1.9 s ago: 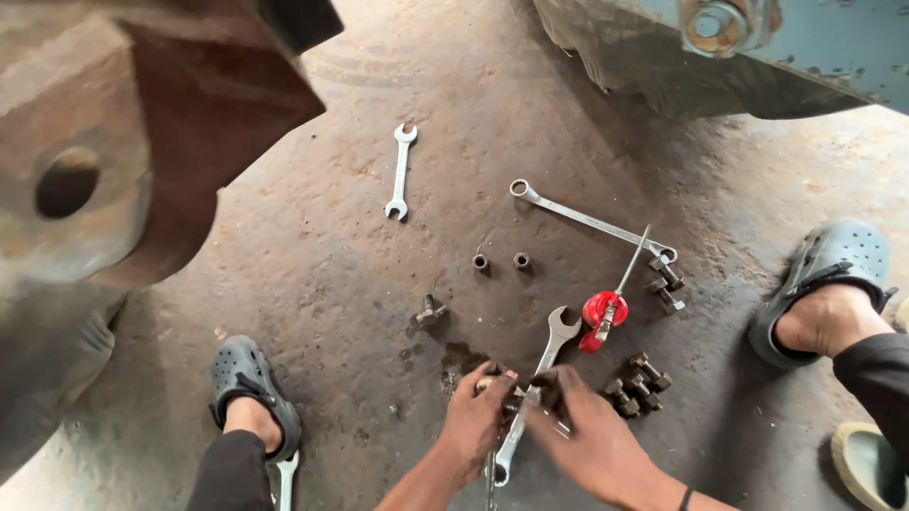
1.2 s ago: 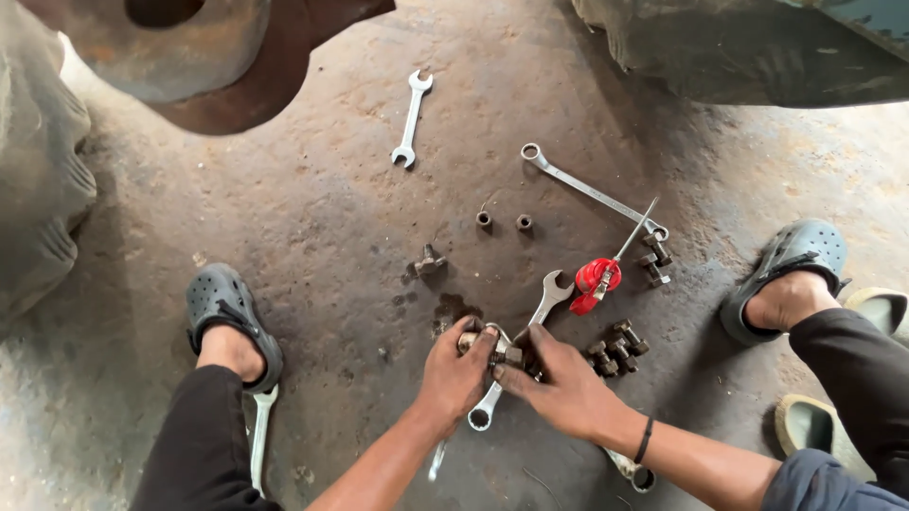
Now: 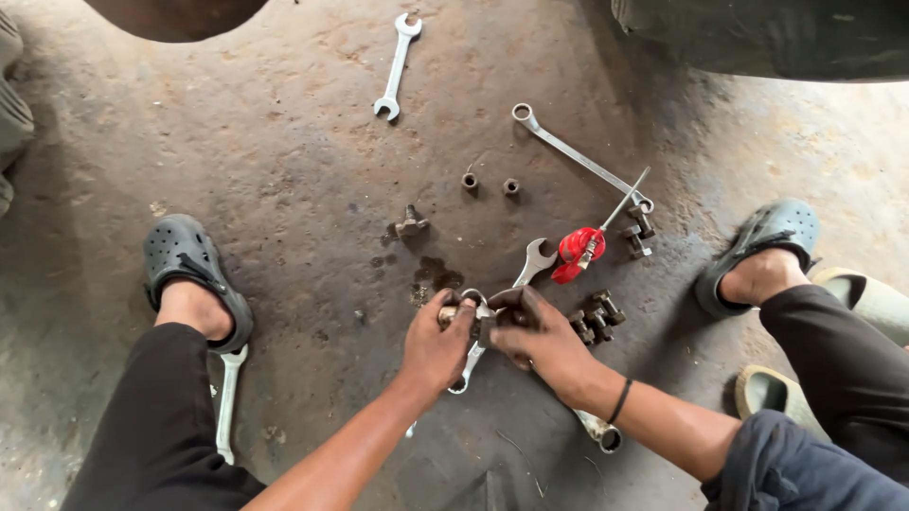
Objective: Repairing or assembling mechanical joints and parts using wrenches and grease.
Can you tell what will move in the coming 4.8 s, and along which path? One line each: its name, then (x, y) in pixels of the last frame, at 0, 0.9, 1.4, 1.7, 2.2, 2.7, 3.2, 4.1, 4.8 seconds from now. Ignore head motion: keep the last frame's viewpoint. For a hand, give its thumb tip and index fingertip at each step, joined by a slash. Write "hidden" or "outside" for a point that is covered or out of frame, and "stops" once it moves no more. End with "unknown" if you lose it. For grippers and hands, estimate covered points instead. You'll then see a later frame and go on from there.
red oil can: (581, 250) (568, 255) (546, 320) (552, 311) (550, 307) (545, 312) (546, 309) (550, 311) (569, 304)
long combination wrench: (426, 383) (404, 387) (393, 374) (398, 377) (399, 377) (399, 379) stops
large greasy bolt with hex nut: (474, 324) (420, 294) (406, 280) (416, 287) stops
left hand: (469, 302)/(456, 299) (410, 269)/(418, 298) (385, 253)/(400, 275) (395, 256)/(410, 278) (397, 256)/(411, 277) (398, 258)/(413, 279) (399, 258)/(413, 276) (400, 259)/(409, 279) (408, 265)/(400, 278)
right hand: (506, 311)/(494, 317) (588, 224)/(573, 246) (565, 314)/(581, 339) (554, 327)/(570, 320) (554, 327)/(567, 316) (546, 325)/(559, 315) (549, 330)/(561, 320) (548, 326)/(566, 320) (577, 308)/(594, 309)

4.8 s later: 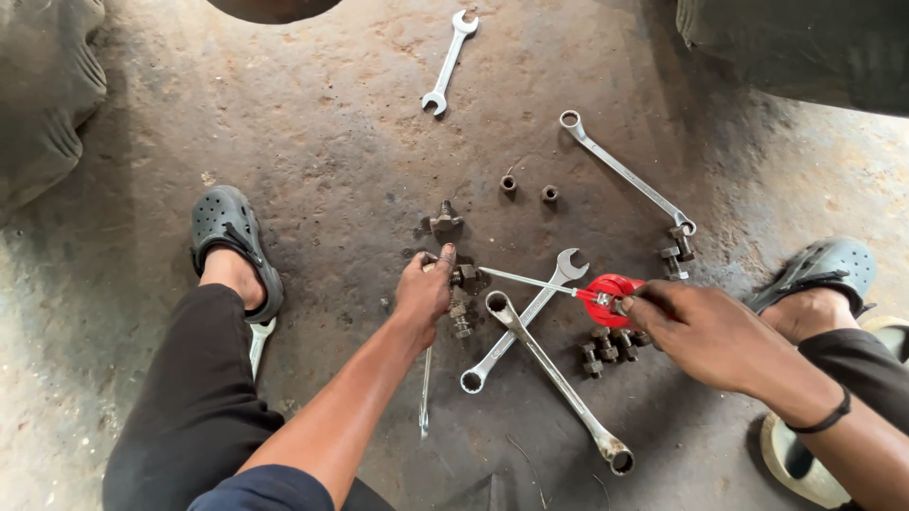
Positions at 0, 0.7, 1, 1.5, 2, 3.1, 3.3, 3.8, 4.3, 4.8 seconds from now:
red oil can: (611, 301) (616, 296) (615, 296) (618, 298) (615, 296) (601, 303) (597, 304) (592, 304) (585, 307) (602, 292)
left hand: (452, 247)/(440, 260) (452, 253)/(452, 263) (455, 254)/(453, 263) (452, 253)/(451, 263) (453, 253)/(451, 264) (449, 240)/(426, 247) (450, 241)/(430, 248) (449, 240)/(443, 252) (450, 239)/(452, 262) (447, 241)/(439, 256)
right hand: (621, 305)/(635, 309) (629, 308)/(642, 304) (630, 312)/(639, 299) (628, 314)/(643, 304) (633, 313)/(644, 302) (609, 317)/(628, 310) (604, 319)/(613, 303) (601, 321)/(609, 304) (590, 320)/(608, 314) (617, 278)/(622, 301)

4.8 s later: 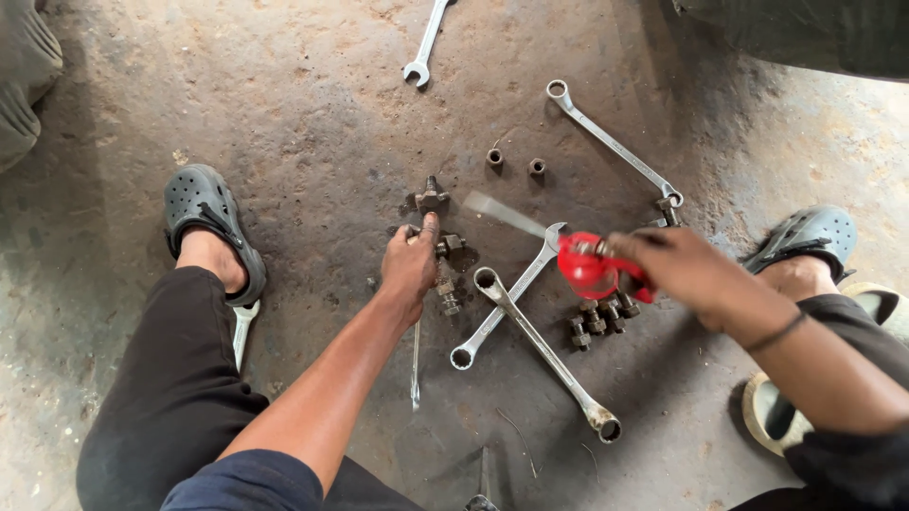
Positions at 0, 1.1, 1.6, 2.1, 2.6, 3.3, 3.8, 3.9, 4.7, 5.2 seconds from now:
red oil can: (591, 264) (598, 232) stops
large offset double ring wrench: (548, 355) (548, 355) (548, 355) (548, 355) (548, 355) (508, 315) (511, 227) (515, 222) (526, 235) (503, 251)
long combination wrench: (416, 335) (431, 317) (436, 318) (437, 318) (437, 320) (419, 319) (419, 319) (418, 320) (378, 321) (401, 330)
large greasy bolt with hex nut: (442, 243) (490, 254) (495, 254) (494, 253) (494, 252) (471, 243) (441, 199) (439, 196) (434, 217) (428, 204)
left hand: (434, 217)/(425, 233) (491, 224)/(469, 223) (496, 226)/(481, 235) (499, 227)/(479, 228) (496, 226)/(471, 225) (473, 217)/(464, 234) (432, 164)/(441, 193) (431, 159)/(441, 194) (434, 179)/(430, 214) (420, 173)/(423, 201)
right hand: (606, 248)/(611, 272) (500, 275)/(501, 244) (508, 253)/(505, 250) (503, 251)/(499, 256) (498, 257)/(501, 256) (497, 316)/(516, 307) (501, 212)/(506, 205) (502, 212)/(509, 204) (498, 243)/(495, 208) (476, 240)/(484, 216)

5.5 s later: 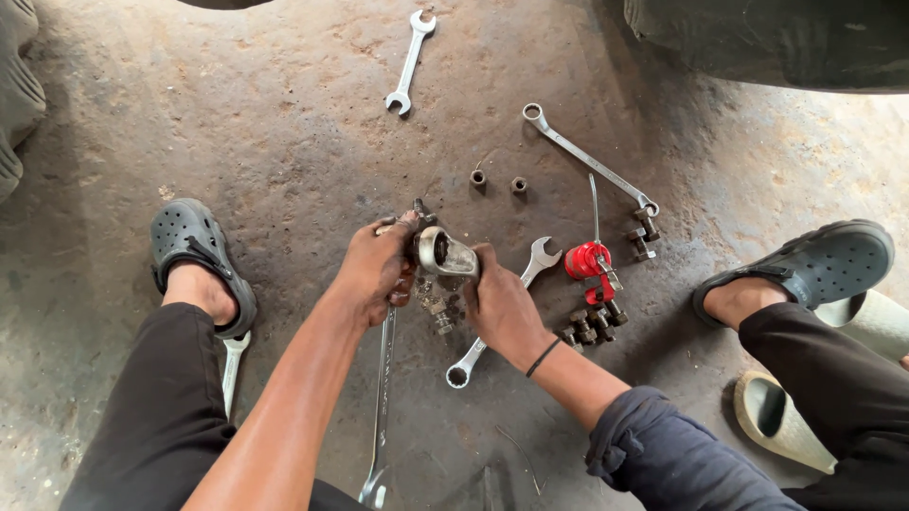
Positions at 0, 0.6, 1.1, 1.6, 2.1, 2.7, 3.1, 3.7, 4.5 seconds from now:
large offset double ring wrench: (497, 291) (485, 347) (493, 279) (605, 225) (632, 225) (628, 221) (572, 219) (440, 292) (460, 359)
long combination wrench: (385, 369) hidden hidden (378, 382) (382, 390) (389, 401) (395, 410) (328, 356) (332, 371)
large greasy bolt with hex nut: (419, 244) (404, 228) (399, 226) (439, 261) (459, 281) (496, 304) (467, 289) (318, 208) (351, 207)
left hand: (413, 215)/(416, 241) (393, 204)/(381, 222) (381, 198)/(369, 212) (442, 239)/(442, 255) (460, 260)/(450, 265) (511, 285)/(493, 294) (477, 268)/(477, 258) (292, 167)/(305, 179) (334, 173)/(333, 195)
right hand: (468, 280)/(473, 255) (440, 284)/(447, 278) (457, 261)/(468, 272) (695, 146)/(613, 200) (795, 152)/(675, 212) (657, 145)/(688, 130) (593, 150)/(588, 165) (448, 313)/(455, 322) (497, 479)/(490, 451)

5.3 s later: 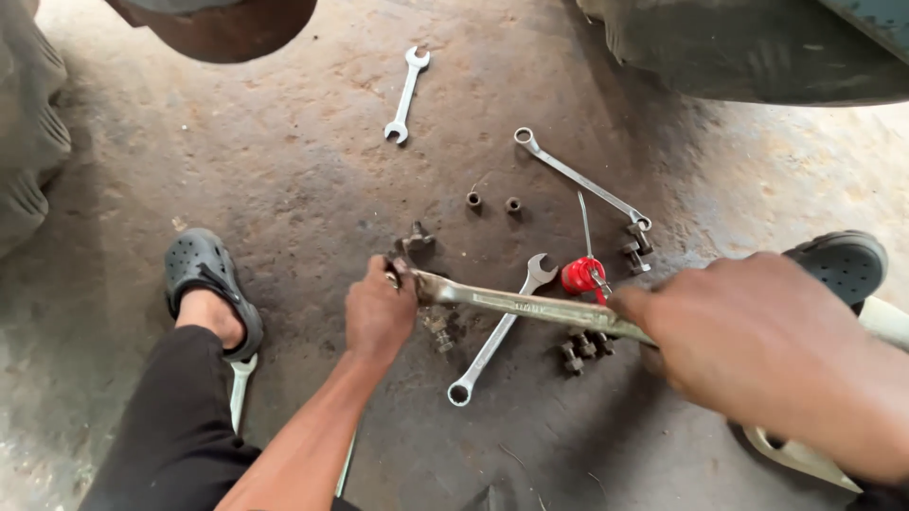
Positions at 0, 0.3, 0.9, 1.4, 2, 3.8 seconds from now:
large offset double ring wrench: (568, 314) (573, 217) (517, 220) (450, 328) (509, 354) (605, 120)
large greasy bolt with hex nut: (412, 282) (425, 298) (482, 326) (397, 202) (423, 252) (451, 297)
left hand: (403, 265)/(389, 273) (421, 280)/(410, 287) (478, 302)/(459, 303) (386, 160)/(396, 201) (408, 224)/(405, 240) (462, 271)/(473, 286)
right hand: (662, 379)/(631, 331) (645, 107)/(639, 89) (482, 122)/(498, 111) (412, 412)/(423, 424) (623, 404)/(624, 388) outside

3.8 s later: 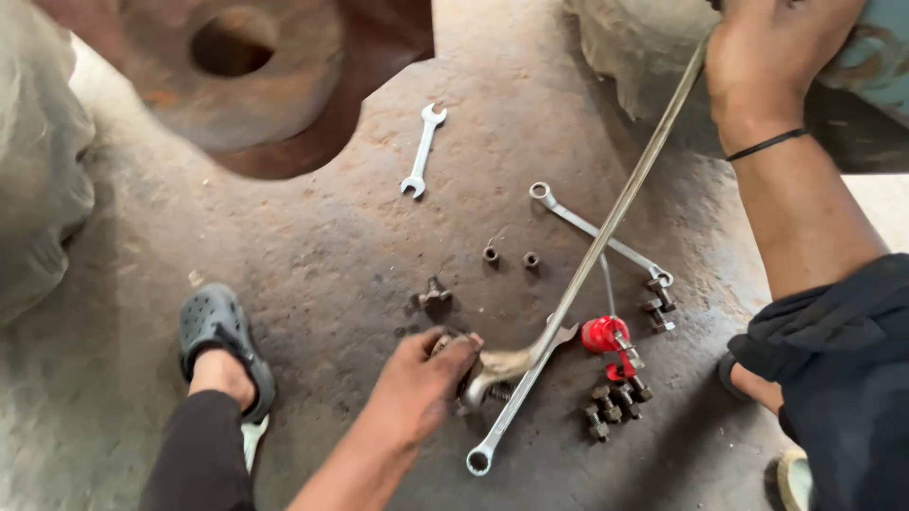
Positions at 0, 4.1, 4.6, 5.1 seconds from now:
large offset double ring wrench: (628, 196) hidden (733, 200) (601, 306)
large greasy bolt with hex nut: (469, 370) (539, 361) (532, 367) (506, 382)
left hand: (482, 345)/(492, 359) (547, 341)/(530, 359) (549, 335)/(533, 360) (499, 342)/(486, 347)

